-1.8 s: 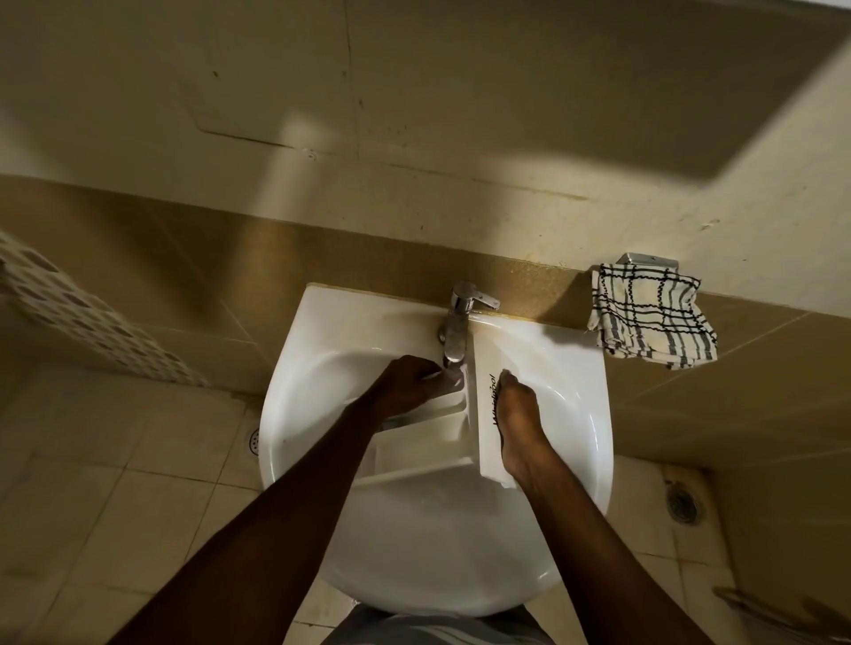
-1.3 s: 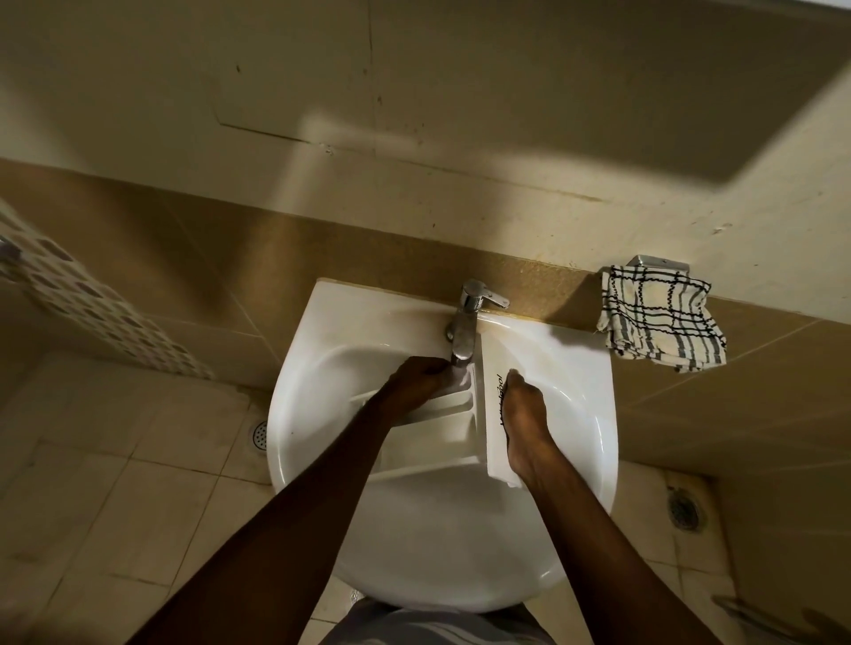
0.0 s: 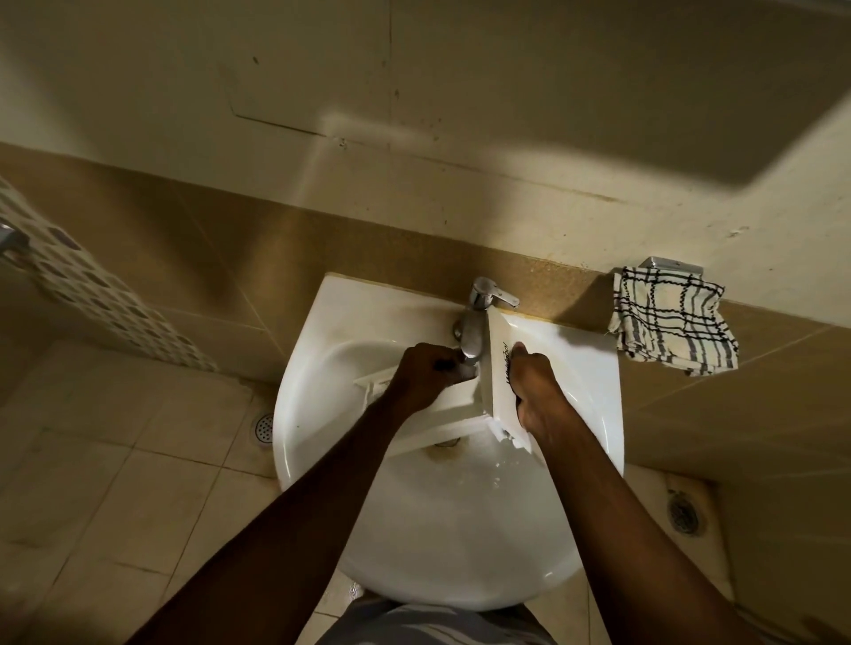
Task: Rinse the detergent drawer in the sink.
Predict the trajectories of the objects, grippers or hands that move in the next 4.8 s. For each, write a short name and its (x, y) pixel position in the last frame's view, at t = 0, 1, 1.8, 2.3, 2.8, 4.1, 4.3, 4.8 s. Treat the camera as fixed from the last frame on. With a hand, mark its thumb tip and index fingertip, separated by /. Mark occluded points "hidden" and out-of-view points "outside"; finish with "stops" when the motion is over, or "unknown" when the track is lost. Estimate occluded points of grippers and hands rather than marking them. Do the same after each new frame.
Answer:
white detergent drawer: (441, 403) (444, 405) (444, 408) (444, 405) (444, 404) (451, 414) (455, 421) (474, 417)
left hand: (472, 370)/(467, 364) (467, 378)/(457, 370) (461, 385)/(450, 378) (473, 372)/(463, 375) (471, 373)/(464, 366) (446, 381)/(432, 374) (477, 384)/(461, 369) (479, 381)/(445, 391)
right hand: (520, 343)/(501, 356) (522, 345)/(503, 357) (519, 346)/(500, 362) (519, 343)/(504, 357) (521, 346)/(505, 357) (539, 366)/(514, 378) (543, 372)/(514, 393) (563, 369)/(531, 386)

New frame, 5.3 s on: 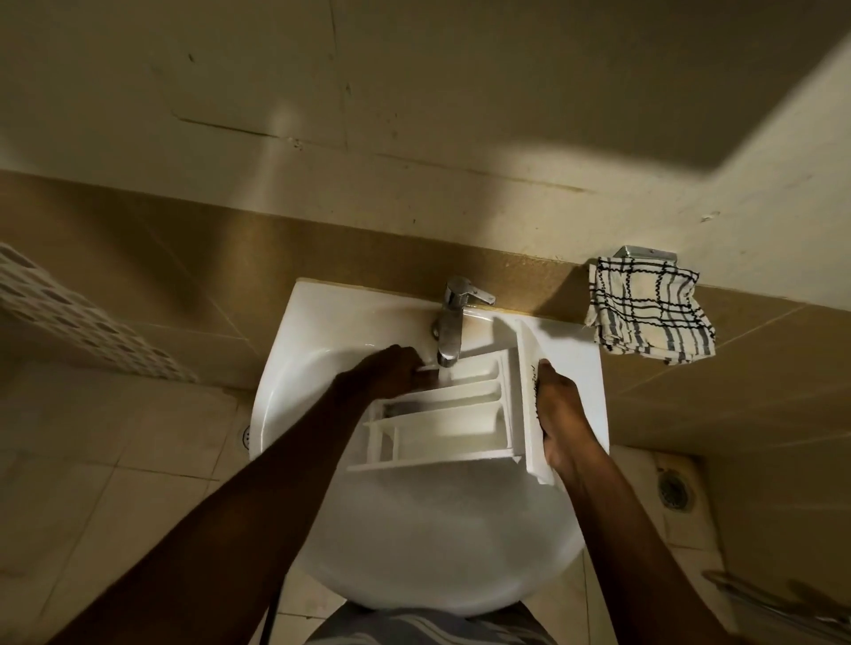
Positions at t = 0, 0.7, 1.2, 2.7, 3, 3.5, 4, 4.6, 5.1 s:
white detergent drawer: (452, 412) (431, 403) (426, 405) (464, 413) (472, 415) (478, 436) (485, 399) (461, 448) (446, 451)
left hand: (447, 376)/(418, 388) (424, 370)/(414, 361) (415, 396)/(409, 382) (506, 326)/(506, 296) (470, 348)/(459, 343) (473, 385)/(470, 357) (440, 388)/(438, 370) (393, 431)/(388, 401) (485, 445)/(447, 445)
right hand: (544, 361)/(515, 378) (507, 347)/(486, 360) (502, 345)/(483, 360) (548, 367)/(523, 384) (559, 367)/(531, 385) (524, 358)/(515, 407) (567, 404)/(576, 396) (541, 441)/(527, 436) (527, 441)/(510, 443)

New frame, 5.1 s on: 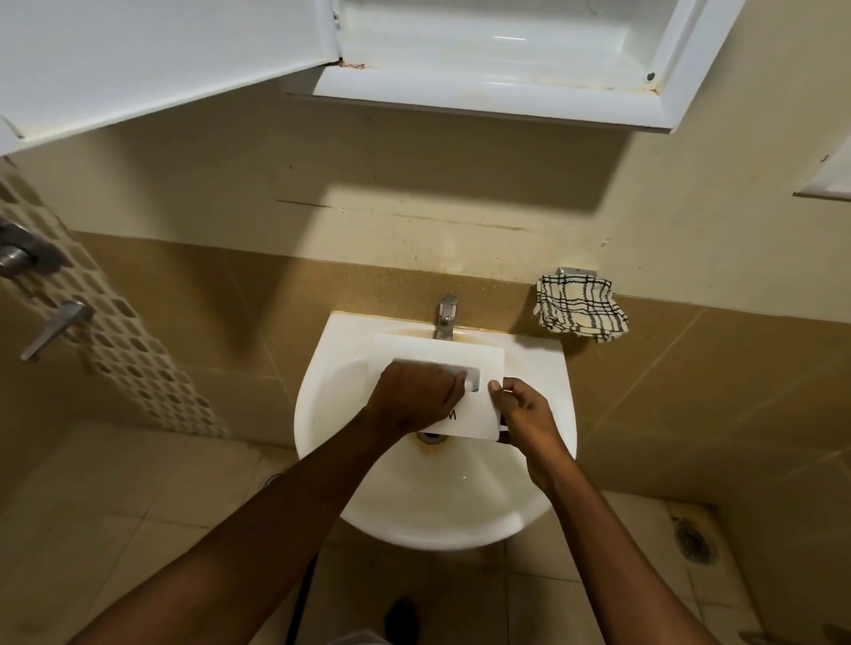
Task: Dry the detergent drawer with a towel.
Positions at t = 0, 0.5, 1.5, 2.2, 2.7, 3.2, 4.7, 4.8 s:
white detergent drawer: (439, 391) (445, 385) (412, 389) (418, 395) (413, 395) (415, 395) (451, 429) (450, 429)
black and white checked towel: (580, 306) (581, 301) (532, 344) (525, 382) (526, 370) (528, 386) (468, 417) (461, 414)
left hand: (463, 378)/(440, 391) (463, 371)/(446, 376) (427, 365)/(405, 391) (432, 373)/(410, 396) (428, 372)/(406, 400) (421, 366)/(404, 403) (393, 381)/(407, 416) (392, 382)/(407, 416)
right hand: (494, 382)/(483, 387) (528, 322)/(570, 268) (562, 329)/(537, 325) (515, 384)/(515, 369) (543, 413)/(524, 358) (546, 426)/(533, 375) (468, 420)/(467, 411) (461, 414)/(463, 411)

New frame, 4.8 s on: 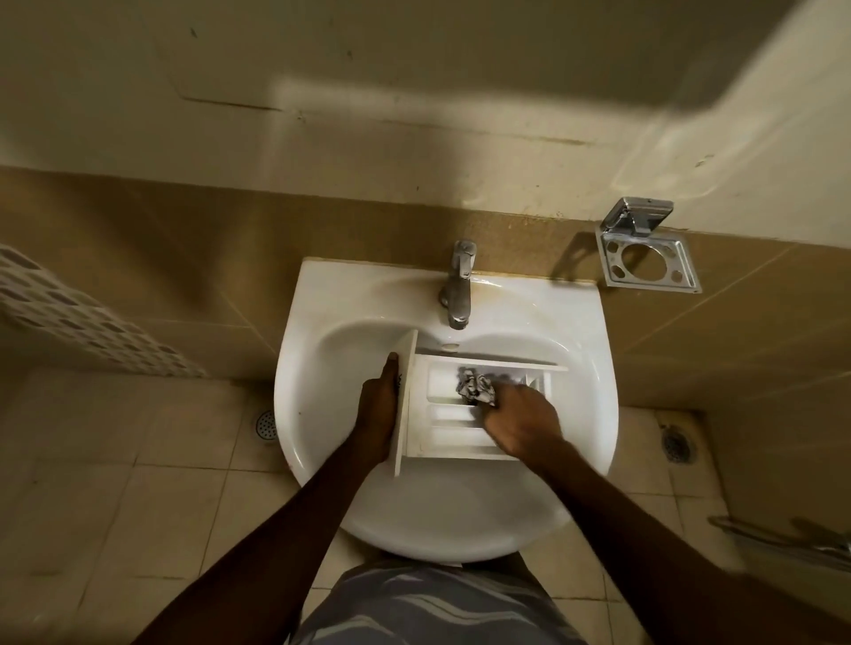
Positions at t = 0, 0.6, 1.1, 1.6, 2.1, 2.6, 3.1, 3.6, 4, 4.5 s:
black and white checked towel: (480, 387) (456, 388) (505, 392) (438, 368) (449, 362) (513, 363) (484, 362) (451, 431) (448, 388) (506, 415)
right hand: (484, 397)/(484, 387) (471, 373)/(472, 359) (526, 381)/(518, 379) (439, 396)/(446, 351) (448, 382)/(449, 355) (514, 374)/(513, 354) (482, 376)/(483, 351) (461, 463)/(420, 435) (441, 416)/(427, 363) (519, 435)/(498, 393)

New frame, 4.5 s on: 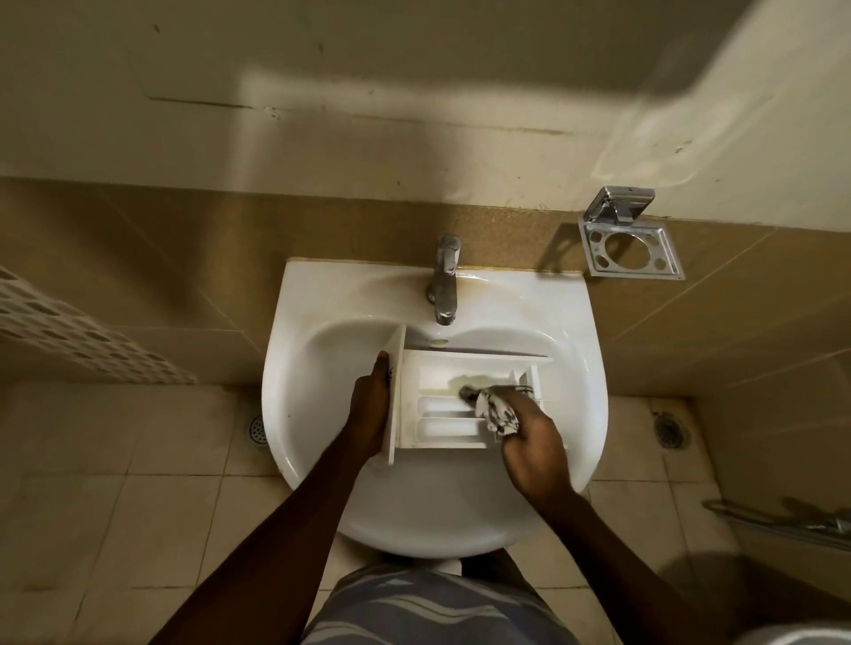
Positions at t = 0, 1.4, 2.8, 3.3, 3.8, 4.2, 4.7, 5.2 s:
black and white checked towel: (496, 408) (447, 403) (452, 412) (444, 430) (450, 435) (447, 433) (407, 428) (495, 428)
right hand: (509, 428)/(487, 387) (449, 405)/(450, 418) (445, 427)/(462, 421) (442, 444)/(438, 417) (448, 449)/(452, 436) (452, 446)/(456, 438) (402, 442)/(405, 401) (505, 447)/(505, 400)

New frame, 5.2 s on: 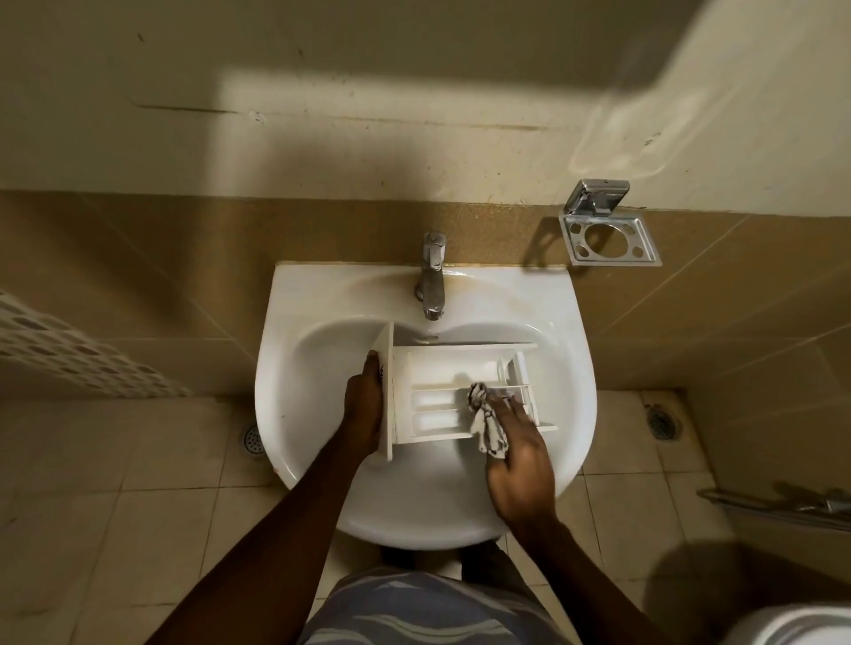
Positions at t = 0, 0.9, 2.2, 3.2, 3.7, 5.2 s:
white detergent drawer: (459, 391) (456, 401) (436, 366) (435, 411) stops
black and white checked towel: (487, 418) (494, 350) (503, 342) (439, 406) (475, 393) (441, 364)
left hand: (374, 355)/(397, 373) (375, 349)/(402, 371) (355, 345)/(373, 371) (368, 371)/(393, 379) (368, 379)/(383, 387) (372, 376)/(393, 386)
right hand: (496, 436)/(495, 391) (493, 365)/(484, 338) (495, 355)/(503, 344) (424, 444)/(407, 385) (437, 403)/(451, 365) (419, 373)/(438, 364)

